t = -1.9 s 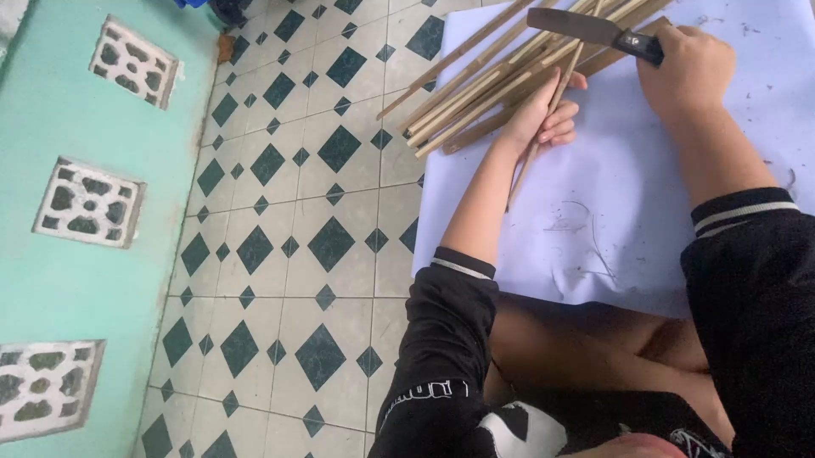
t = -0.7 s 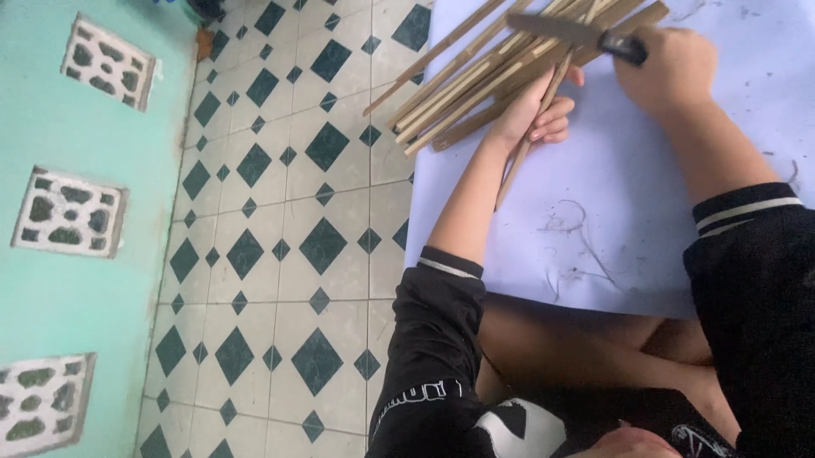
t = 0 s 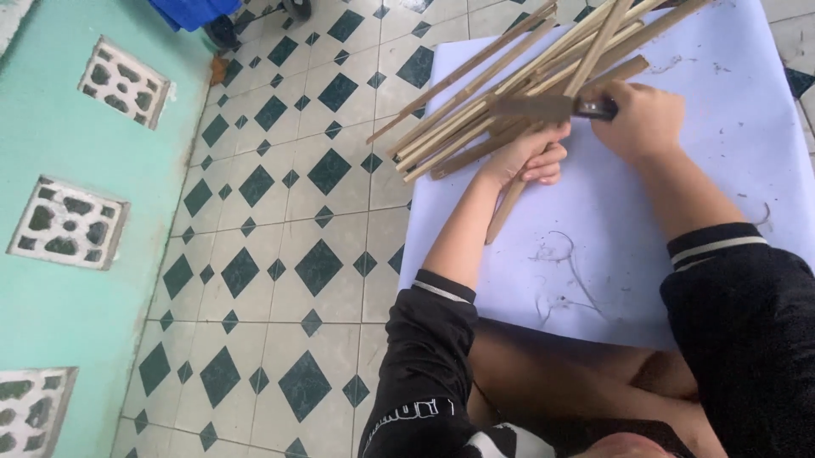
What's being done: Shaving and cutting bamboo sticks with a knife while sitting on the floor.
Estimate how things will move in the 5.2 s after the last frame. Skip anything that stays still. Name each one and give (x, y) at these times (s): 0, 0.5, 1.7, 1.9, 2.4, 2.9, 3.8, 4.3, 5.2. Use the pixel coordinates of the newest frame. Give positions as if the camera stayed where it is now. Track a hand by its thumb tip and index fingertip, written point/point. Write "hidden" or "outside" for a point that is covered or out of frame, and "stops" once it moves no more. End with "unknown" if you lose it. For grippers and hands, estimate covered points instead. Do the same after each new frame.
knife with black handle: (560, 108) (595, 46) (567, 78) (566, 79) (553, 107) (548, 103) (543, 112) (536, 108) (551, 86)
flat bamboo strip: (560, 112) (555, 114) (549, 118) (549, 118) (548, 113) (540, 114) (532, 113) (529, 112) (541, 118)
left hand: (571, 125)/(526, 154) (578, 148)/(545, 149) (577, 144)/(548, 147) (577, 142)/(548, 147) (560, 109)/(545, 143) (550, 103)/(540, 141) (520, 97)/(535, 136) (504, 92)/(541, 135) (518, 98)/(544, 140)
right hand: (600, 104)/(592, 99) (620, 86)/(631, 87) (608, 97)/(615, 98) (606, 100)/(617, 99) (600, 112)/(604, 104) (565, 102)/(554, 98) (554, 119)/(539, 103) (575, 128)/(536, 114) (588, 113)/(553, 89)

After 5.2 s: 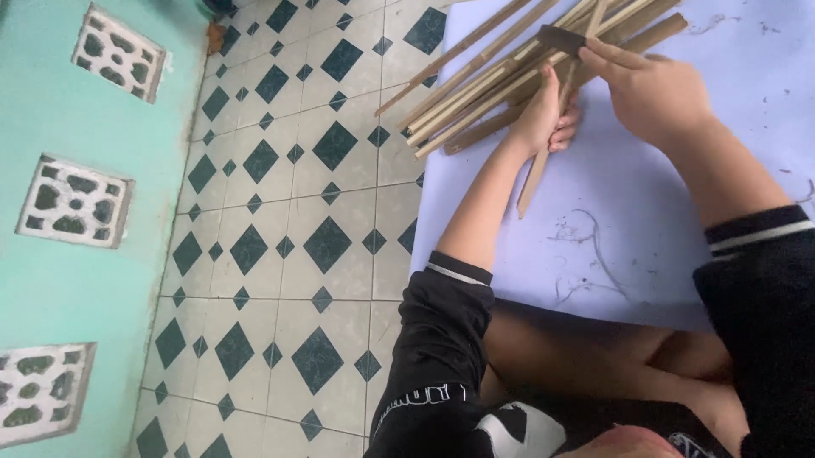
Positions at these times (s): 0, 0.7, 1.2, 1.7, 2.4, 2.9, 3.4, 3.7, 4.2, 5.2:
knife with black handle: (582, 47) (574, 69) (565, 77) (569, 75) (568, 77) (597, 49) (576, 70) (576, 70) (579, 72) (596, 57)
left hand: (544, 62)/(570, 109) (552, 61)/(571, 108) (549, 61)/(565, 106) (555, 62)/(572, 107) (555, 60)/(569, 109) (573, 63)/(576, 113) (557, 58)/(573, 107) stops
right hand: (622, 78)/(584, 51) (612, 88)/(580, 72) (605, 96)/(562, 78) (607, 88)/(577, 70) (600, 94)/(568, 81) (635, 70)/(599, 58) (605, 93)/(576, 79) (611, 93)/(584, 80) (609, 93)/(586, 85) (626, 80)/(602, 62)

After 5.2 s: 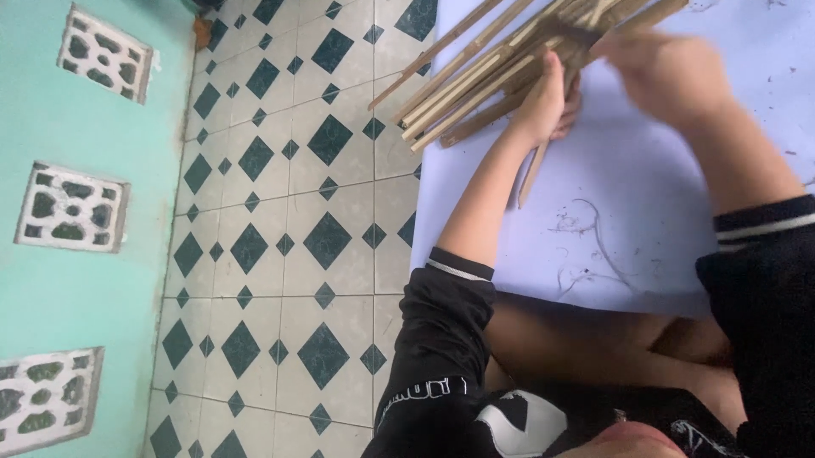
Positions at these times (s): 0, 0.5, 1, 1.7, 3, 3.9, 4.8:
knife with black handle: (592, 41) (576, 59) (578, 61) (590, 66) (592, 53) (570, 59) (572, 72)
flat bamboo strip: (570, 76) (564, 73) (564, 75) (563, 81) (555, 83) (536, 77) (566, 85)
left hand: (551, 51)/(565, 105) (541, 48)/(552, 99) (545, 48)/(557, 97) (545, 49)/(558, 99) (537, 49)/(564, 41) (530, 52)/(535, 90) (584, 93)/(563, 98)
right hand: (624, 64)/(598, 46) (605, 78)/(581, 74) (605, 80)/(584, 73) (606, 84)/(590, 74) (618, 72)/(604, 67) (595, 78)/(637, 48) (630, 61)/(634, 77)

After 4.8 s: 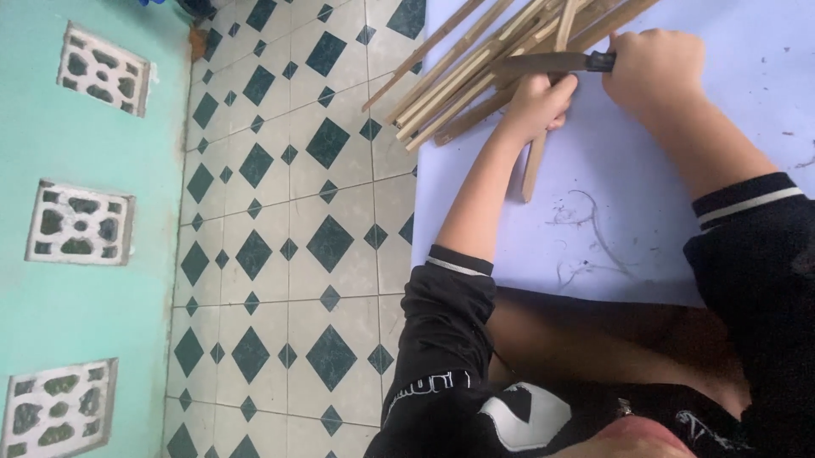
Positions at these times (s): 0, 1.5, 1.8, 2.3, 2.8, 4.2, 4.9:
knife with black handle: (563, 62) (546, 68) (564, 54) (630, 1) (558, 73) hidden (557, 65)
flat bamboo strip: (554, 76) (571, 87) (548, 87) (563, 90) (551, 86) (557, 87) (549, 80)
left hand: (572, 83)/(552, 89) (578, 90)/(581, 95) (554, 94)/(551, 98) (557, 111)/(553, 111) (563, 96)/(543, 108) (583, 99)/(551, 108) (588, 91)/(552, 95)
right hand: (619, 47)/(625, 63) (593, 69)/(606, 74) (613, 65)/(624, 73) (658, 26)/(655, 24) (598, 38)/(609, 58) unknown

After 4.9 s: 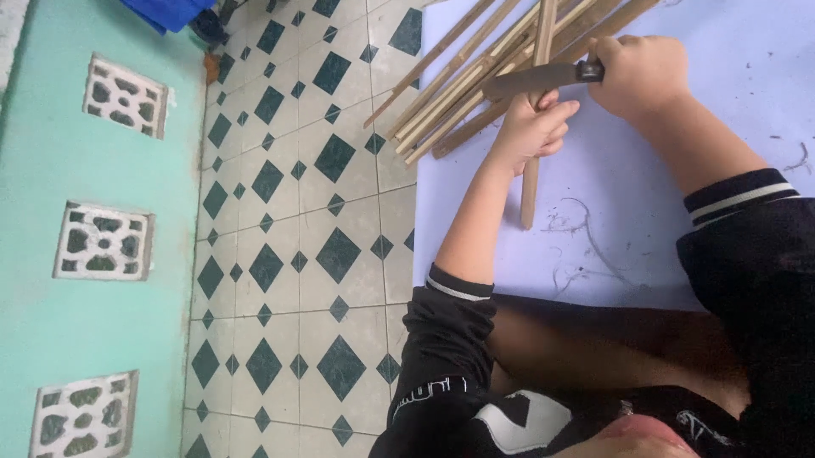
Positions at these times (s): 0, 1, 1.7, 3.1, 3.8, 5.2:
knife with black handle: (550, 78) (556, 73) (555, 76) outside outside outside
flat bamboo strip: (537, 94) (544, 94) (542, 90) (620, 127) (538, 84) (524, 80)
left hand: (576, 104)/(541, 108) (579, 103)/(545, 111) (564, 109)/(536, 114) (644, 160)/(612, 159) (522, 73)/(552, 101) (516, 74)/(538, 105)
right hand: (603, 64)/(606, 64) (603, 56)/(609, 60) (598, 34)/(618, 63) outside (647, 24)/(665, 24) (651, 8)/(659, 9)

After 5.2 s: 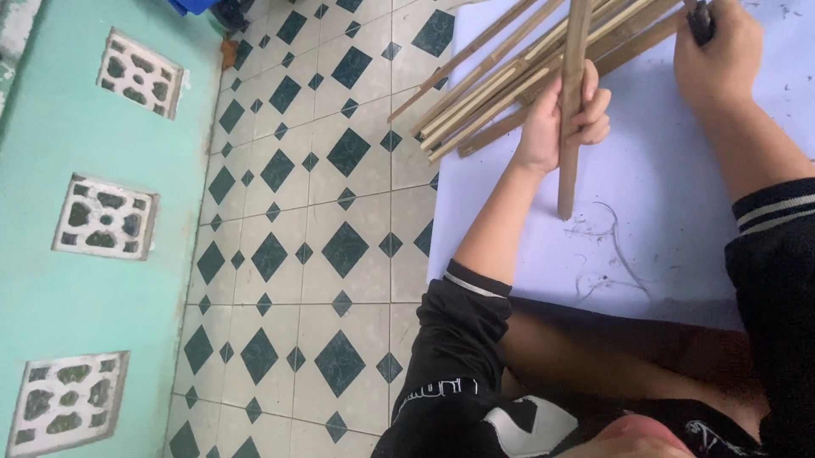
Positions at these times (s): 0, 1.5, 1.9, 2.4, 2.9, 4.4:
knife with black handle: (695, 8) (694, 6) (692, 0) outside outside (649, 30)
flat bamboo strip: (573, 76) (541, 46) (546, 42) (575, 44) (587, 44) (630, 72)
left hand: (565, 69)/(584, 103) (534, 69)/(580, 57) (556, 81)/(567, 86) (602, 81)/(596, 102) (558, 74)/(598, 112) (635, 91)/(637, 113)
right hand: (689, 22)/(698, 23) (689, 14)/(705, 34) (689, 11)/(713, 37) (694, 5)/(715, 32) (698, 2)/(726, 33) (681, 32)/(689, 41)

